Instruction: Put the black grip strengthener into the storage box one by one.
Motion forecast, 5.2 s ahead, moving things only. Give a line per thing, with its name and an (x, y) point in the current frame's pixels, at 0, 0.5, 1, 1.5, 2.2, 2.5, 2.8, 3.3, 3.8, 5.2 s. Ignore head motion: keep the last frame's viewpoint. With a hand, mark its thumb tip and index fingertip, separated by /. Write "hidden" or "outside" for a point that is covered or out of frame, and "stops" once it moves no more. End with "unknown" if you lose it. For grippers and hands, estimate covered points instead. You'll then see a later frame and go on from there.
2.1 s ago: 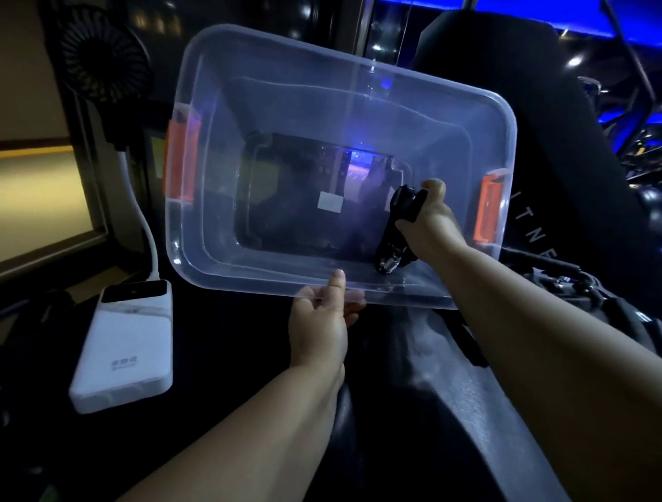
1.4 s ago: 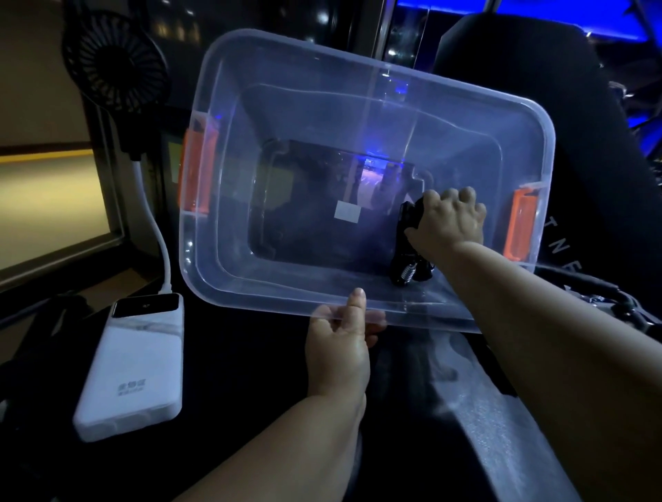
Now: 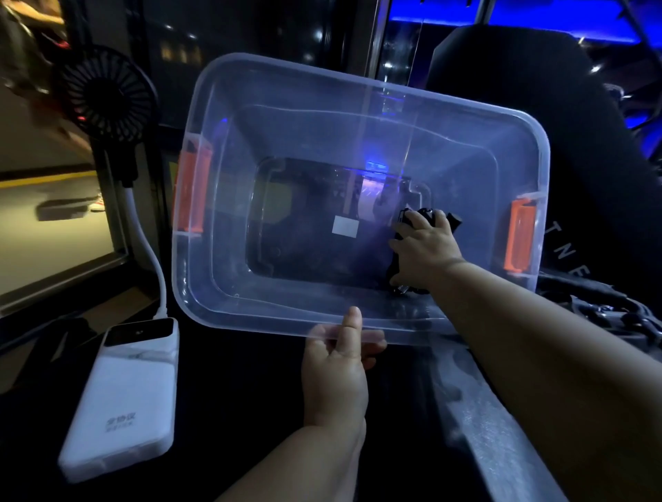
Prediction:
black grip strengthener: hidden hidden hidden hidden (560, 374) (554, 379) (551, 400) (542, 400) (524, 416) (514, 470)
right hand: (387, 276)/(391, 247) (385, 277)/(388, 239) (406, 281)/(421, 247) (522, 338)/(543, 307) (517, 379)/(542, 364) (518, 383)/(541, 386) (520, 424)/(556, 425) (510, 415)/(541, 378) (504, 448)/(520, 384) (497, 477)/(494, 400)

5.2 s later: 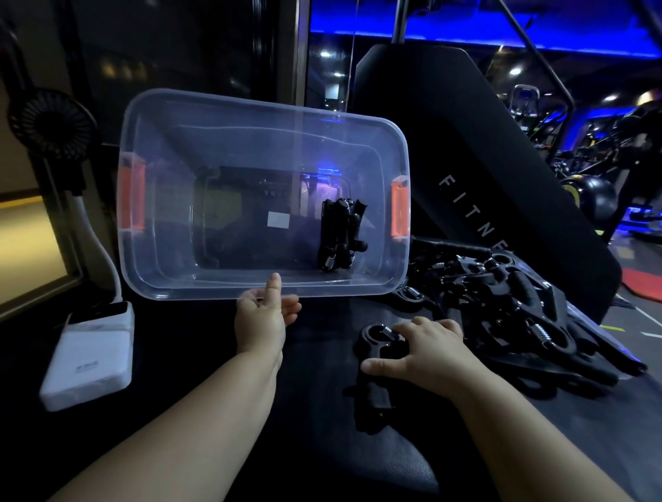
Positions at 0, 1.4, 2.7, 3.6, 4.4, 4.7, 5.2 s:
black grip strengthener: (389, 368) (375, 325) (318, 236) stops
right hand: (365, 365)/(387, 332) (381, 307)/(400, 260) (322, 233)/(324, 187) (316, 225)/(333, 201) (310, 251)/(309, 248) (307, 252)/(307, 244) (296, 246)/(303, 222)

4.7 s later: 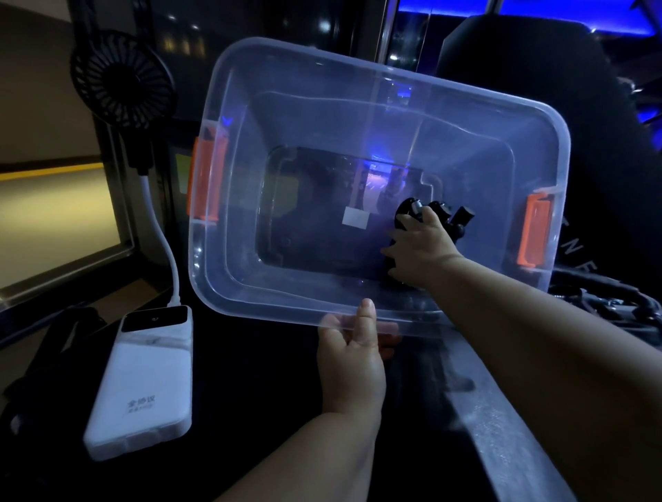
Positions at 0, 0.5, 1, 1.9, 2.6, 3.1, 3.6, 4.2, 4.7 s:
black grip strengthener: hidden hidden hidden (535, 359) (520, 386) (511, 382) (522, 416) stops
right hand: (387, 262)/(385, 252) (381, 257)/(388, 226) (555, 300)/(550, 297) (512, 360)/(507, 328) (524, 426)/(516, 397) (506, 392)/(518, 353) (548, 478)/(507, 367) (508, 457)/(536, 336) (512, 452)/(523, 342)

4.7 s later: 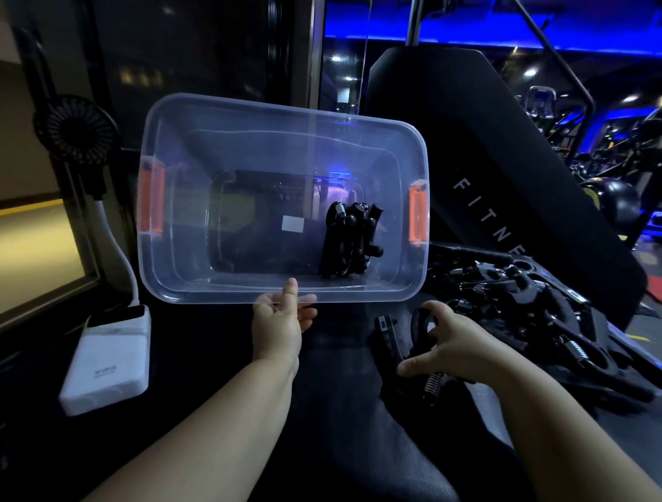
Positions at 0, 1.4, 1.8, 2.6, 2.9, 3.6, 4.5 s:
black grip strengthener: (411, 355) (372, 230) (329, 238) (323, 241) stops
left hand: (288, 278)/(291, 292) (289, 276)/(289, 292) (289, 276)/(290, 295) (291, 276)/(291, 296) (291, 276)/(292, 297) (291, 277)/(291, 295) (291, 276)/(304, 299)
right hand: (395, 374)/(416, 301) (365, 245)/(399, 185) (322, 247)/(338, 206) (315, 248)/(312, 212) (307, 269)/(308, 237) (302, 271)/(304, 232) (395, 303)/(390, 281)

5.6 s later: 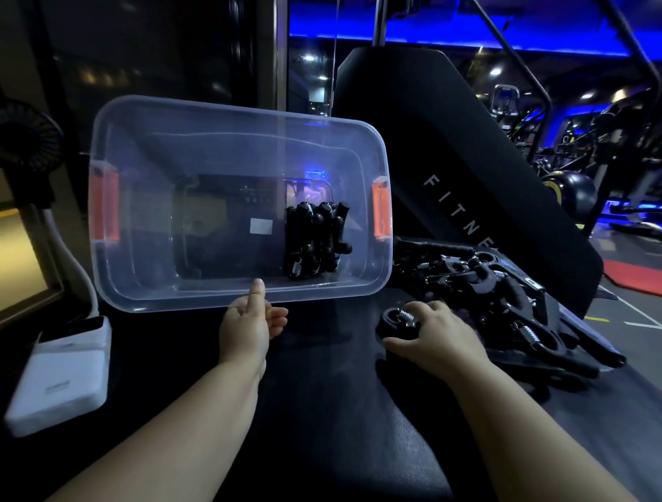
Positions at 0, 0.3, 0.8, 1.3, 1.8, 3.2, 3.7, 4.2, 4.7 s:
black grip strengthener: (411, 344) (400, 350) (394, 358) (389, 342) (358, 319) (284, 238) (282, 243) stops
right hand: (383, 338)/(401, 307) (368, 340)/(392, 313) (361, 346)/(394, 335) (353, 331)/(384, 304) (359, 301)/(378, 289) (290, 229)/(292, 184) (276, 236)/(285, 202) (278, 230)/(296, 211) (270, 251)/(271, 228)

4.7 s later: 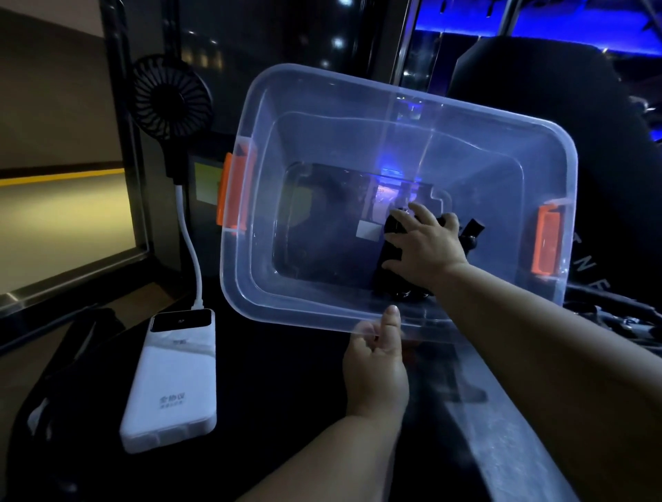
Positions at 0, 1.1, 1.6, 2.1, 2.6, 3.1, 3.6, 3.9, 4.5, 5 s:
black grip strengthener: outside outside outside outside outside outside outside outside (617, 427) (609, 436)
right hand: (382, 263)/(384, 236) (397, 258)/(403, 240) (552, 357)/(552, 339) (639, 375)/(650, 351) outside outside outside outside (645, 439)/outside (626, 450)/outside

